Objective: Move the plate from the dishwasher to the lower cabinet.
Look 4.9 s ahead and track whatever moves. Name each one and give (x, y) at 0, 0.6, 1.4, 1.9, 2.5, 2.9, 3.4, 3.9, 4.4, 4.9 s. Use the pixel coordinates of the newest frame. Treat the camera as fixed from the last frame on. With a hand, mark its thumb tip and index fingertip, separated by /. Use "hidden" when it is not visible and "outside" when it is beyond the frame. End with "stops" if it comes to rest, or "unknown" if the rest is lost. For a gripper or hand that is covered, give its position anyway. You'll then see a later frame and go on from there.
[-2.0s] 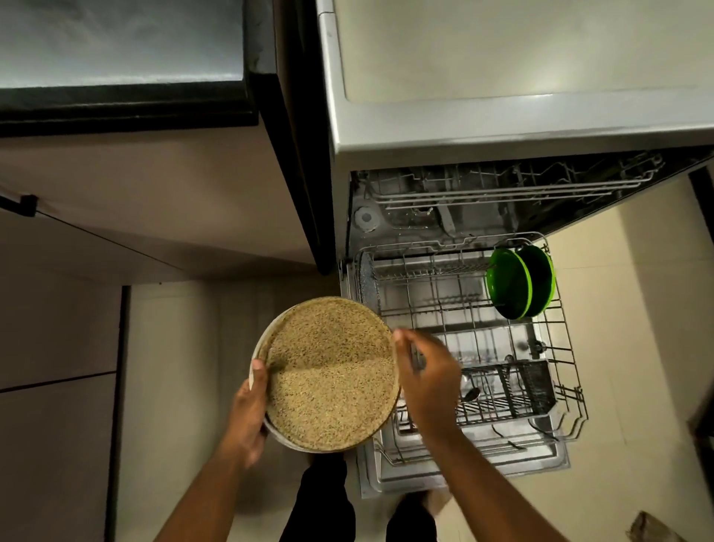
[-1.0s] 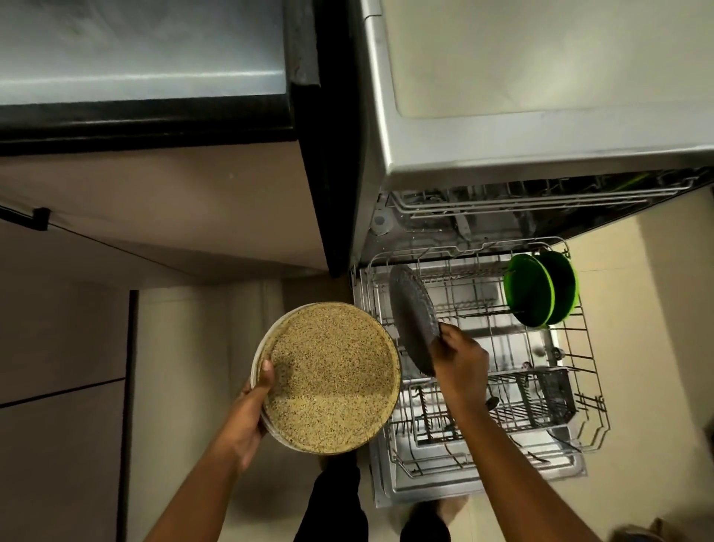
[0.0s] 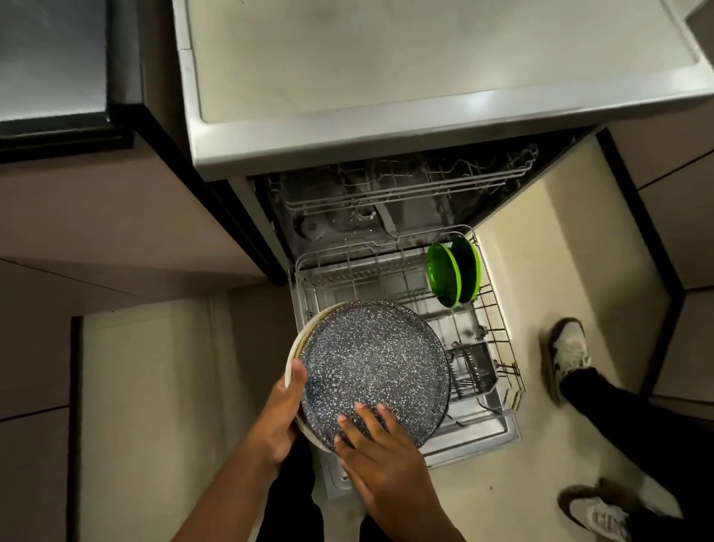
stack of beige speckled and white plates: (297, 358) (285, 339) (366, 319) (369, 315) (361, 312) (381, 304) (389, 303) (375, 311) (380, 302) (389, 304)
dark gray speckled plate: (374, 377) (351, 360) (421, 336) (422, 320) (417, 319) (436, 318) (447, 321) (431, 319) (435, 313) (446, 318)
green leaf-pattern plate: (443, 275) (443, 275) (443, 275) (443, 271) (502, 274) (448, 314) (432, 330) (419, 328) (420, 321) (431, 324)
green leaf-pattern plate: (466, 269) (466, 269) (466, 269) (466, 269) (466, 269) (466, 269) (466, 269) (467, 268) (484, 268) (543, 292)
left hand: (308, 355)/(327, 360) (308, 343)/(318, 346) (390, 328)/(381, 343) (394, 318)/(386, 327) (382, 317)/(382, 327) (409, 308)/(400, 319) (416, 318)/(408, 326) (396, 314)/(397, 326) (404, 304)/(398, 318) (411, 308)/(409, 320)
right hand: (342, 458)/(337, 443) (413, 349)/(415, 335) (483, 288)/(482, 283) (460, 274)/(462, 267) (551, 273)/(549, 267) (505, 319)/(502, 310) (492, 314)/(499, 306) (479, 271)/(493, 266) (504, 270)/(506, 260) (598, 317)/(596, 303)

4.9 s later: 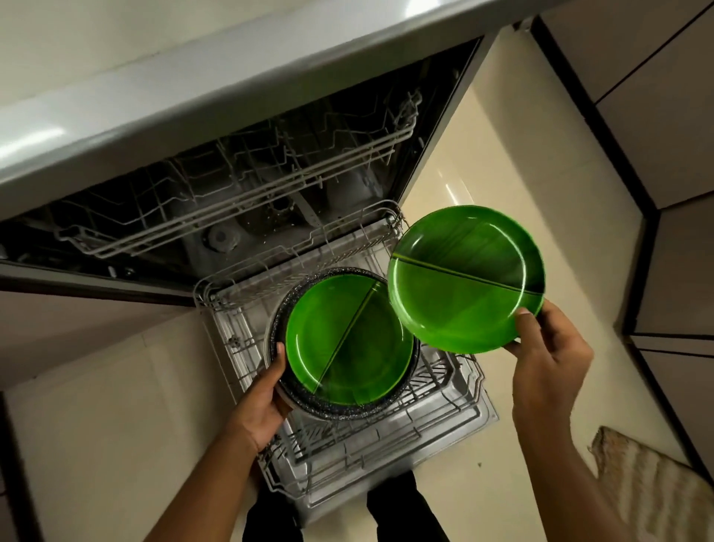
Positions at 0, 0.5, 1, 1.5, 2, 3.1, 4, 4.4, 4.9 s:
stack of beige speckled and white plates: (269, 344) (245, 373) (172, 411) (16, 488) outside hidden hidden outside outside
dark gray speckled plate: (345, 344) (324, 377) (264, 400) (139, 472) outside hidden hidden outside outside
green leaf-pattern plate: (466, 279) (328, 373) (259, 396) (134, 458) outside hidden hidden outside outside
brown cabinet door with black handle: (61, 330) (61, 330) (61, 330) (61, 330) (61, 330) (61, 330) (61, 330) (61, 330) (94, 269)
left hand: (290, 348)/(309, 350) (261, 396)/(288, 385) (195, 420)/(221, 414) (58, 486)/(100, 471) outside unknown
right hand: (521, 315)/(516, 295) (391, 373)/(399, 347) (321, 389)/(335, 359) (194, 456)/(247, 372) outside/(56, 521) unknown

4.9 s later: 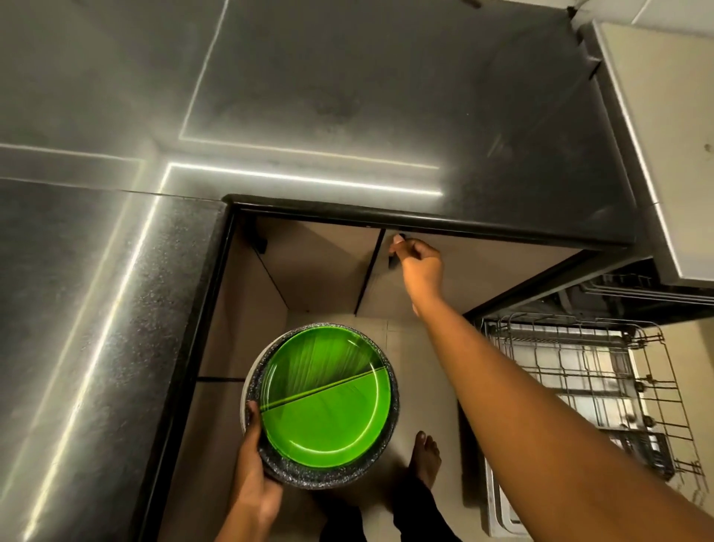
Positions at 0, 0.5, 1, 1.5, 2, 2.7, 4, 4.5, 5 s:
stack of beige speckled and white plates: (245, 397) (241, 435) (298, 495) (351, 501) (404, 476) (371, 377) (420, 287) hidden hidden
dark gray speckled plate: (324, 408) (326, 461) (394, 528) outside (517, 529) (450, 406) (425, 271) (426, 263) (426, 255)
green leaf-pattern plate: (325, 397) (327, 448) (390, 510) (449, 522) (504, 502) (446, 394) hidden hidden hidden
brown cabinet door with black handle: (452, 274) (461, 306) (499, 338) (539, 349) (556, 352) (567, 352) stops
left hand: (258, 405)/(285, 396) (255, 437)/(282, 438) (318, 501)/(335, 482) (369, 511)/(388, 492) (414, 478)/(444, 476) (384, 382)/(401, 382) (396, 271)/(397, 268) unknown
right hand: (396, 242)/(392, 255) (425, 328)/(419, 328) (538, 434)/(528, 424) (633, 466)/(629, 440) (638, 492)/(668, 451) (501, 424)/(482, 414) (449, 253)/(447, 255) unknown

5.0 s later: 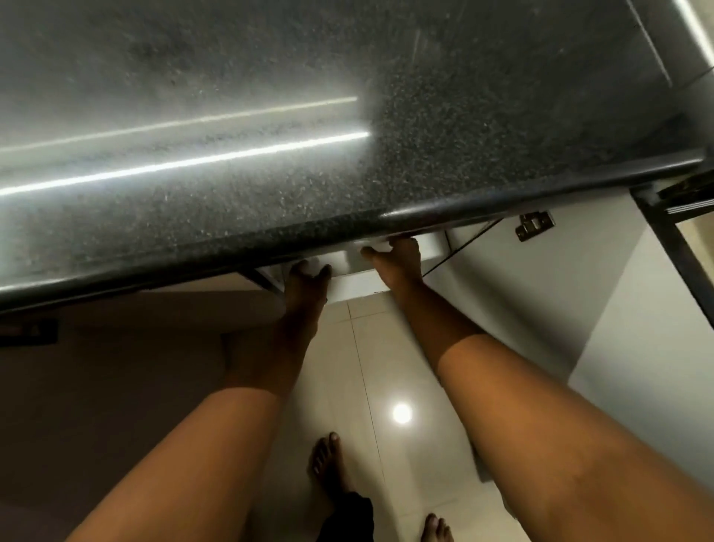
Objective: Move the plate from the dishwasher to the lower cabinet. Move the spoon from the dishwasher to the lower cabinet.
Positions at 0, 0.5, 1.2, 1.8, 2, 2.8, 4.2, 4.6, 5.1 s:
dark gray speckled plate: (337, 238) (328, 219) stops
larger steel spoon: hidden hidden hidden hidden hidden outside (627, 394) (608, 395) (585, 405)
smaller steel spoon: hidden hidden hidden hidden hidden (612, 393) (612, 393) (607, 387) (594, 391)
left hand: (330, 265)/(311, 259) (379, 350)/(359, 337) outside outside outside outside (623, 407)/(622, 406) (607, 391)/(606, 390) (581, 403)/(582, 399)
right hand: (363, 247)/(384, 233) (401, 345)/(429, 301) outside outside outside outside (680, 412)/(676, 409) (617, 395)/(618, 400) (596, 383)/(595, 395)

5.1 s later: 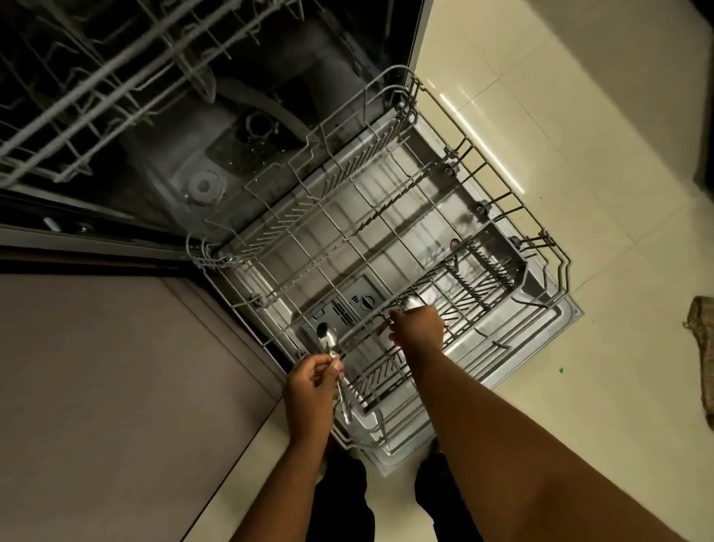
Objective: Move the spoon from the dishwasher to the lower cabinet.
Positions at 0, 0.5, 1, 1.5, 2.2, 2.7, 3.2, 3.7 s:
larger steel spoon: (336, 369) (349, 364) (395, 379) (408, 406) (377, 418) (359, 419) (366, 469) outside
smaller steel spoon: (404, 316) (402, 330) (426, 340) (425, 396) (389, 413) (373, 425) (374, 468) outside
left hand: (336, 365)/(336, 359) (348, 361)/(348, 355) (396, 370)/(391, 363) (422, 407)/(416, 406) (400, 412)/(385, 415) (369, 409)/(369, 405) (375, 462)/(380, 452) outside
right hand: (390, 312)/(393, 327) (399, 332)/(402, 340) (428, 352)/(429, 350) (425, 420)/(431, 419) (388, 429)/(391, 423) (426, 405)/(427, 402) (472, 419)/(472, 417) outside

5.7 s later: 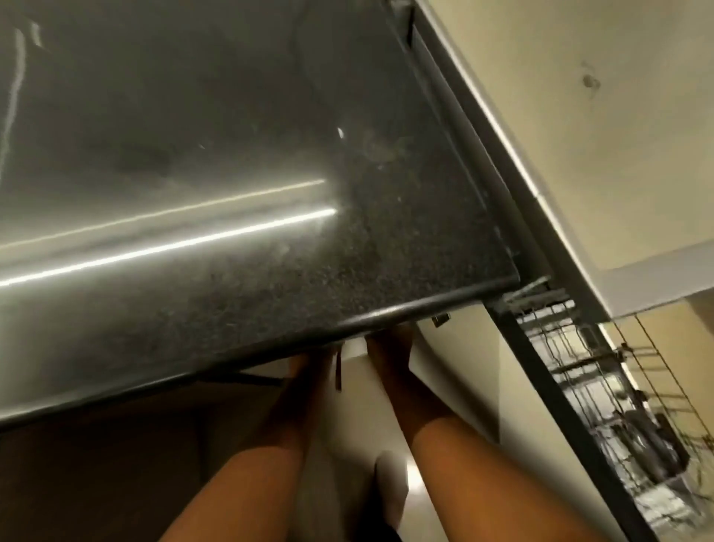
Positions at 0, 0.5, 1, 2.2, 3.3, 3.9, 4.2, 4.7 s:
brown cabinet door with black handle: (508, 397) (508, 397) (508, 397) (508, 397) (508, 397) (474, 438) (431, 439) (361, 399)

